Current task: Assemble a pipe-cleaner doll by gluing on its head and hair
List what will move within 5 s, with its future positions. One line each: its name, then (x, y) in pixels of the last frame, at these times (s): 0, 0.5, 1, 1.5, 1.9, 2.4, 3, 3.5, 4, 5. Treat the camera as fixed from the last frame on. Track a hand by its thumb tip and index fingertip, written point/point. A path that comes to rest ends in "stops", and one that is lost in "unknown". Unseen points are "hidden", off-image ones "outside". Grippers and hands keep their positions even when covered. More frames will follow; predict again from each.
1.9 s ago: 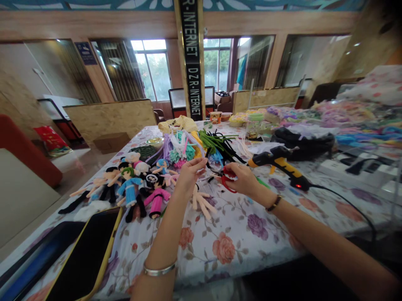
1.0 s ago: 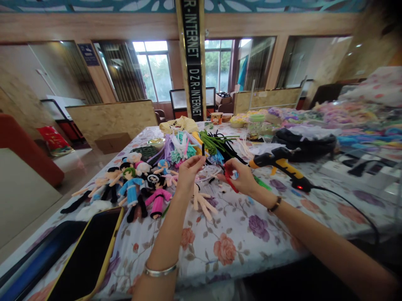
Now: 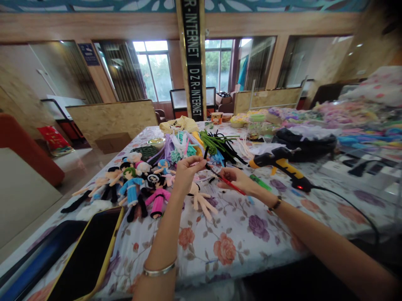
right hand: (217, 189)/(226, 182) (217, 189)/(226, 183) (216, 189)/(226, 183) (215, 189)/(226, 183) (216, 187)/(225, 182) (216, 190)/(227, 183) (215, 191)/(227, 184) (215, 190)/(226, 184) (214, 190)/(226, 184) (220, 197)/(228, 187)

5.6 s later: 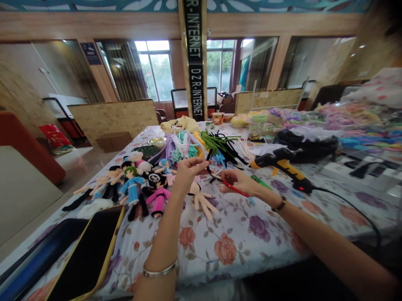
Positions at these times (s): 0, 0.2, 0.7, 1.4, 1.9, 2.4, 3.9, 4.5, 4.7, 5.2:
right hand: (218, 192)/(228, 185) (218, 192)/(228, 185) (217, 193)/(228, 184) (216, 192)/(227, 185) (219, 191)/(228, 183) (217, 189)/(227, 183) (215, 189)/(225, 184) (214, 188)/(224, 184) (214, 187)/(225, 183) (216, 181)/(226, 181)

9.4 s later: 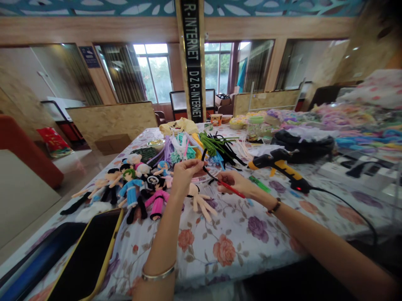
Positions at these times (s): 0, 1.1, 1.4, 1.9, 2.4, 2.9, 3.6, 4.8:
short black pipe cleaner: (203, 164) (204, 164) (204, 163) (204, 162) (207, 165) (208, 167) stops
left hand: (207, 162)/(205, 164) (207, 162)/(205, 164) (208, 162)/(206, 164) (206, 163)/(204, 165) (209, 166)/(206, 167) (212, 170)/(207, 169) (215, 172)/(209, 171) (215, 172)/(210, 173)
right hand: (216, 191)/(225, 187) (215, 192)/(226, 187) (214, 189)/(224, 185) (216, 187)/(226, 180) (218, 187)/(226, 179) (223, 184)/(227, 177) stops

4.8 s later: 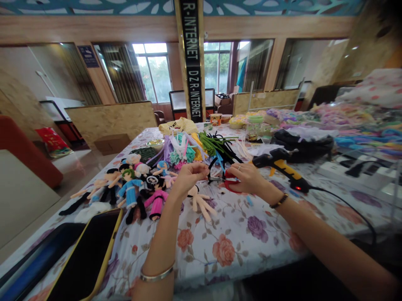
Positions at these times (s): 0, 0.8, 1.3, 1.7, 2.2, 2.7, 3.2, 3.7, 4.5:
red-handled scissors: (228, 181) (228, 181) (224, 180) (221, 190) stops
short black pipe cleaner: (210, 169) (210, 168) (199, 159) (205, 162) (213, 166) (216, 165) (216, 164) (212, 164) (213, 166)
left hand: (214, 172)/(209, 173) (214, 171)/(209, 171) (202, 162)/(199, 165) (206, 165)/(205, 167) (212, 169)/(212, 171) (217, 172)/(215, 172) (218, 171)/(215, 172) (220, 170)/(218, 172) (221, 172)/(220, 173)
right hand: (223, 181)/(229, 177) (224, 179)/(230, 177) (225, 180)/(230, 180) (215, 180)/(214, 181) (213, 176)/(213, 182) (216, 174)/(216, 180) (218, 172)/(217, 177) (218, 172)/(218, 174) (220, 172)/(221, 174)

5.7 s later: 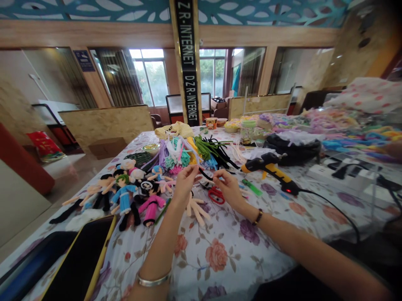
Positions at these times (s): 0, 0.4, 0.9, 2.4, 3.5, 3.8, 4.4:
left hand: (202, 166)/(202, 170) (209, 173)/(211, 176) (208, 177)/(208, 178) (216, 176)/(215, 186) (208, 174)/(209, 171) (209, 173)/(211, 173) (206, 173)/(205, 172)
right hand: (214, 178)/(214, 180) (209, 181)/(208, 181) (212, 179)/(210, 181) (210, 182)/(208, 184) (208, 182)/(206, 183) (207, 184)/(206, 186) (210, 180)/(207, 183)

